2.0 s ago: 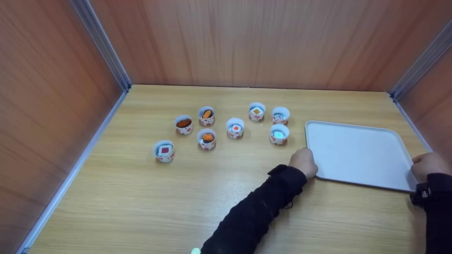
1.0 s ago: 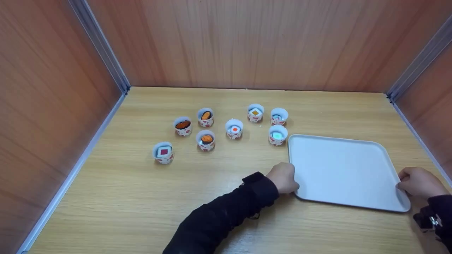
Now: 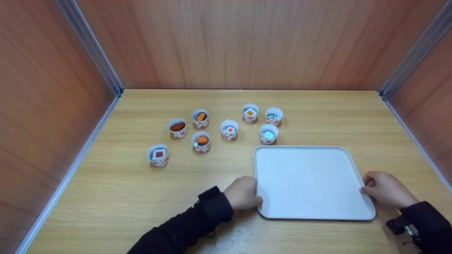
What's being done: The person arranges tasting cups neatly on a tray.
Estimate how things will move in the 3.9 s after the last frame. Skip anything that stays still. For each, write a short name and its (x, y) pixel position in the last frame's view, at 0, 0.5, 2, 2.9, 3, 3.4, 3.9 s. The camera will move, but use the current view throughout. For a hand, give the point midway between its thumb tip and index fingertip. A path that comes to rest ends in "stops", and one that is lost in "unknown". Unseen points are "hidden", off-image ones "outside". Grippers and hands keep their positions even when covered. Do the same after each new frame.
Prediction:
white rectangular tray: (311, 182) (283, 185) (268, 186) stops
left hand: (253, 201) (225, 202) (208, 186) (158, 150) stops
right hand: (359, 190) (333, 192) (313, 177) stops

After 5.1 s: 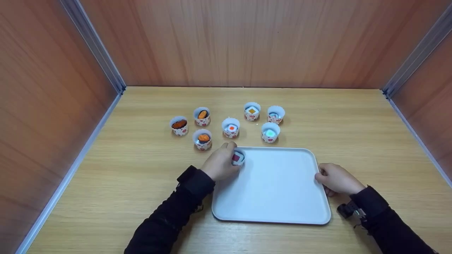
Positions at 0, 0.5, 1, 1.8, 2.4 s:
left hand: (235, 158) (229, 147) (205, 136) (204, 138) (211, 137)

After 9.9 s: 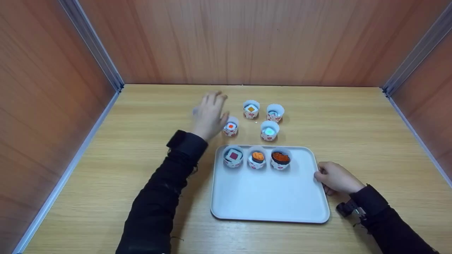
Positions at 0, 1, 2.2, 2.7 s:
paper cup with oblong orange sushi: hidden (201, 114) (205, 122) hidden
left hand: (225, 105) (208, 116) (205, 122) unknown

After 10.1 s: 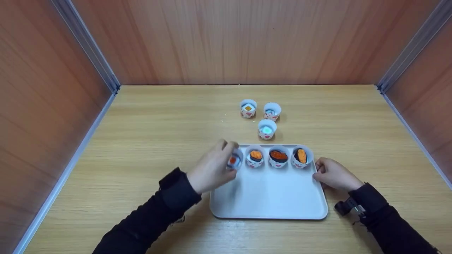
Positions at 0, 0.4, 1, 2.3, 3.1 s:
paper cup with orange-dot white sushi: (232, 159) (232, 184) (231, 187) stops
left hand: (233, 160) (234, 184) (233, 186) (213, 167) unknown

